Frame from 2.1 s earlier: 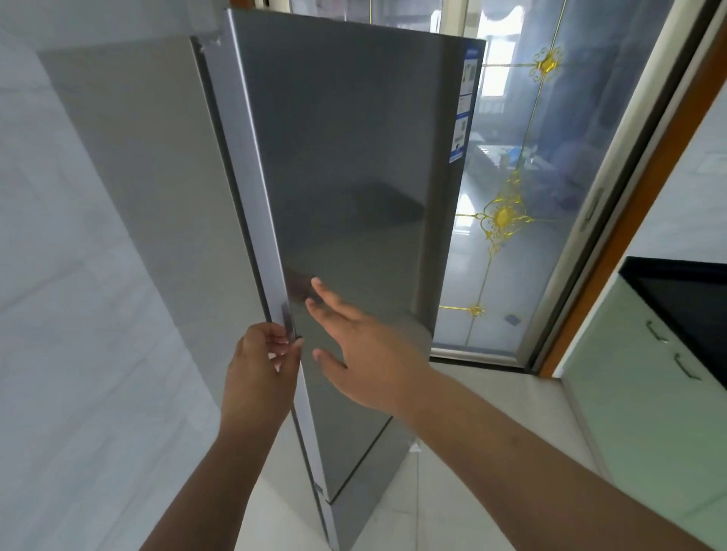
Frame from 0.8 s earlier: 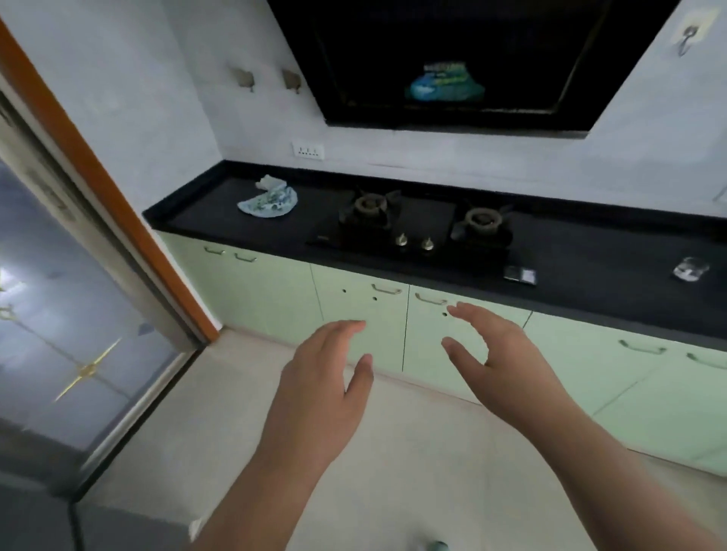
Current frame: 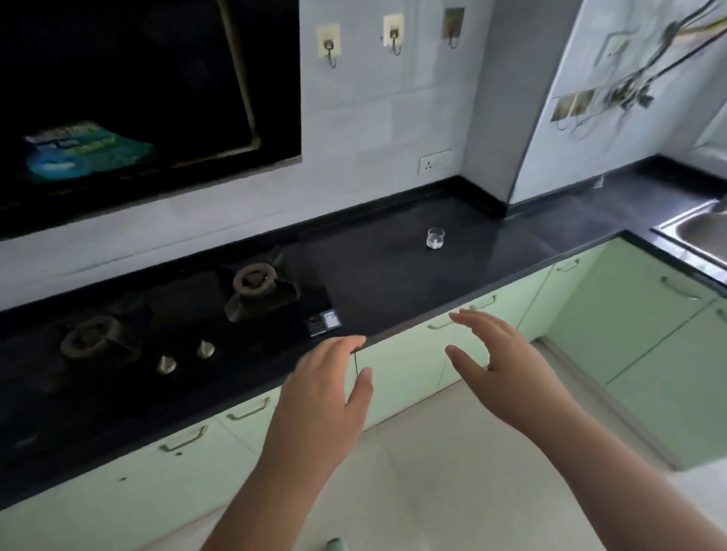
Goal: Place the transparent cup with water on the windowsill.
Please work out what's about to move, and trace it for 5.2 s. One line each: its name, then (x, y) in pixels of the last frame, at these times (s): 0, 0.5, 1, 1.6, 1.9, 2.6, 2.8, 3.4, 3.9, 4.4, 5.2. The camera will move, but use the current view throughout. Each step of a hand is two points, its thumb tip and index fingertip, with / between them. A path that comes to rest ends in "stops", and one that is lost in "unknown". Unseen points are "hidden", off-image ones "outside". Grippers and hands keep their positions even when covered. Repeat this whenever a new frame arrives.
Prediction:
small transparent cup with handle: (435, 239) (435, 239) (435, 239) (435, 239) (435, 239) (451, 237) (479, 219) (654, 156) outside outside outside
left hand: (365, 366)/(364, 333) (411, 288)/(416, 270) (460, 237)/(457, 225) (439, 227)/(436, 225) (437, 239)/(432, 241) (447, 239)/(452, 248) (471, 221)/(477, 229) (631, 152)/(628, 166) outside outside (726, 138)/outside
right hand: (450, 347)/(449, 313) (489, 315)/(502, 292) (526, 251)/(530, 234) (477, 222)/(477, 211) (455, 229)/(452, 217) (455, 239)/(453, 225) (475, 222)/(475, 205) (637, 159)/(659, 148) outside outside outside

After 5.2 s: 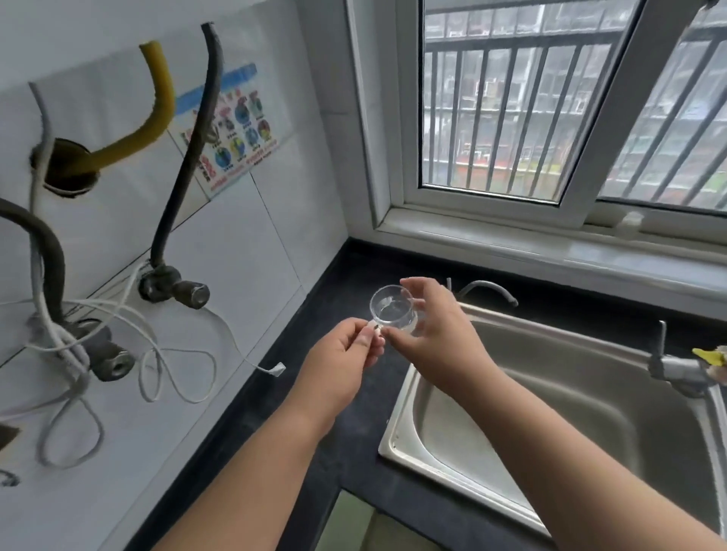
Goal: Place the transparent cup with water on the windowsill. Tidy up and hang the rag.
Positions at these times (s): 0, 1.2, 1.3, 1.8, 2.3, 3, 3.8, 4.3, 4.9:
small transparent cup with handle: (393, 309) (367, 274) (366, 270) (359, 265) (359, 265) (359, 265) hidden hidden hidden
left hand: (368, 328)/(385, 338) (361, 280)/(368, 289) (360, 276)/(366, 285) (357, 271)/(347, 269) (347, 310)/(335, 303) outside unknown
right hand: (382, 328)/(402, 280) (366, 281)/(378, 260) (365, 278)/(377, 257) (364, 270)/(374, 252) (373, 303)/(382, 281) outside unknown

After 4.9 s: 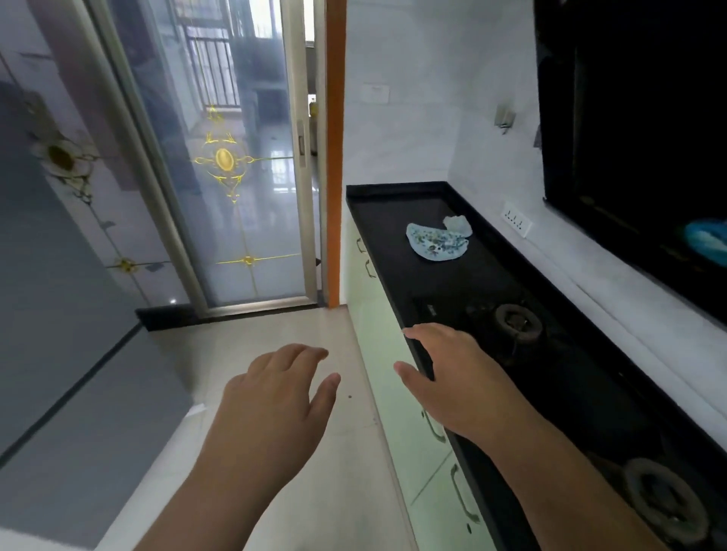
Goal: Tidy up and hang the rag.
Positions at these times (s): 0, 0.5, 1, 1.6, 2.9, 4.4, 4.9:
light blue polka-dot rag: (440, 240) (440, 240) (440, 240) (440, 240) (422, 210) (260, 382) outside
left hand: (336, 372)/(327, 346) (323, 234)/(321, 227) (342, 175)/(343, 175) (370, 176)/(375, 179) (394, 196)/(409, 196) (268, 282)/(269, 287) outside
right hand: (397, 358)/(404, 321) (361, 242)/(373, 227) (363, 186)/(373, 180) (388, 209)/(404, 214) (405, 123)/(413, 114) (174, 309)/(182, 294) outside

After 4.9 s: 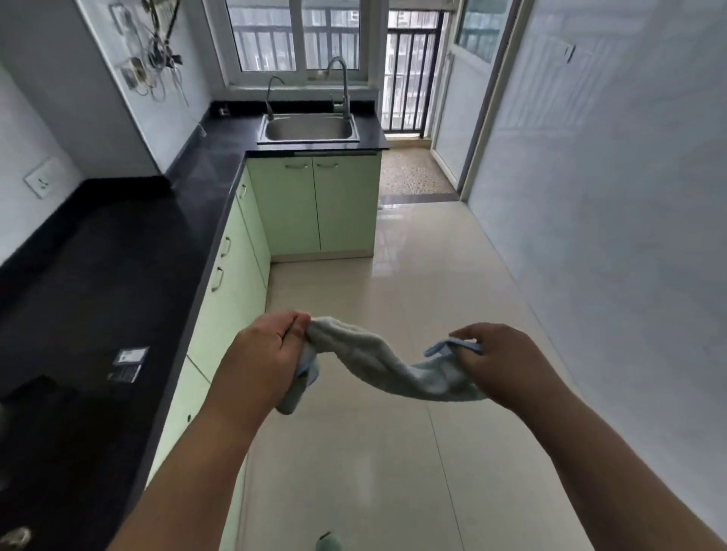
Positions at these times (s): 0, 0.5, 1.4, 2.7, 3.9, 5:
light blue polka-dot rag: (381, 366) (349, 276) (236, 206) (115, 210) (160, 266) (174, 279)
left hand: (300, 316)/(308, 336) (301, 216)/(302, 215) (200, 163)/(189, 156) (115, 188)/(98, 190) (143, 255)/(129, 261) (148, 250)/(123, 254)
right hand: (456, 347)/(446, 350) (416, 226)/(406, 225) (261, 121)/(261, 122) (106, 96)/(107, 102) (163, 200)/(159, 207) (143, 241)/(126, 236)

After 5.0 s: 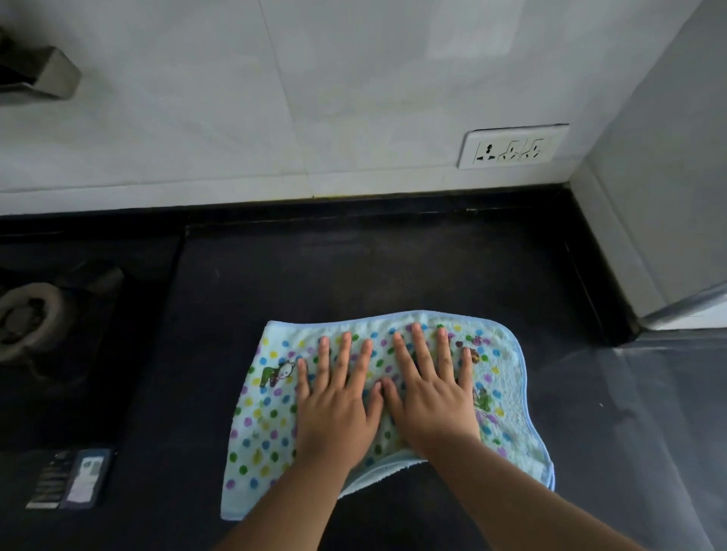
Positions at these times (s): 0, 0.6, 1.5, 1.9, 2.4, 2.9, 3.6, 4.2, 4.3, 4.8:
light blue polka-dot rag: (384, 403) (363, 312) (366, 360) (459, 430) (444, 335) (297, 335) (454, 408) (466, 450) (475, 461) hidden
left hand: (376, 385)/(363, 342) (354, 286)/(343, 257) (359, 351)/(345, 316) (464, 408)/(445, 364) (434, 314)/(434, 284) (271, 325)/(260, 291) (469, 381)/(451, 339) (478, 420)/(480, 409) (485, 416)/(486, 413) unknown
right hand: (386, 377)/(402, 333) (364, 282)/(381, 252) (369, 348)/(387, 312) (476, 408)/(495, 368) (447, 315)/(476, 285) (283, 320)/(301, 284) (481, 382)/(501, 344) (495, 425)/(496, 391) (510, 423)/(498, 406) unknown

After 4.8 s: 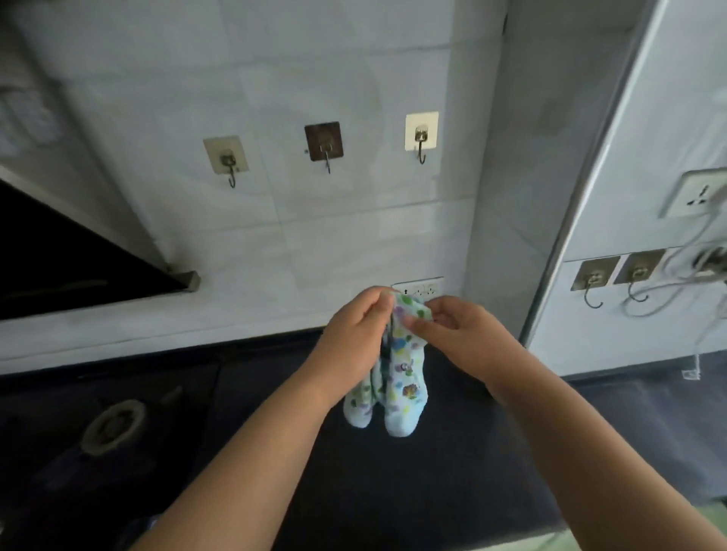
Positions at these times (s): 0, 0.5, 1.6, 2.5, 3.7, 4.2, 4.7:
light blue polka-dot rag: (392, 366) (322, 331) (297, 323) (350, 290) (326, 197) (329, 220) (337, 218)
left hand: (386, 291)/(409, 306) (317, 210)/(348, 207) (273, 326)/(320, 354) (304, 210)/(292, 237) (262, 162)/(287, 158) (298, 204)/(300, 199) (321, 198)/(324, 208)
right hand: (403, 317)/(413, 319) (359, 242)/(348, 280) (264, 218)/(275, 217) (430, 202)/(417, 201) (394, 152)/(378, 153) (364, 208)/(358, 203) (356, 192)/(354, 196)

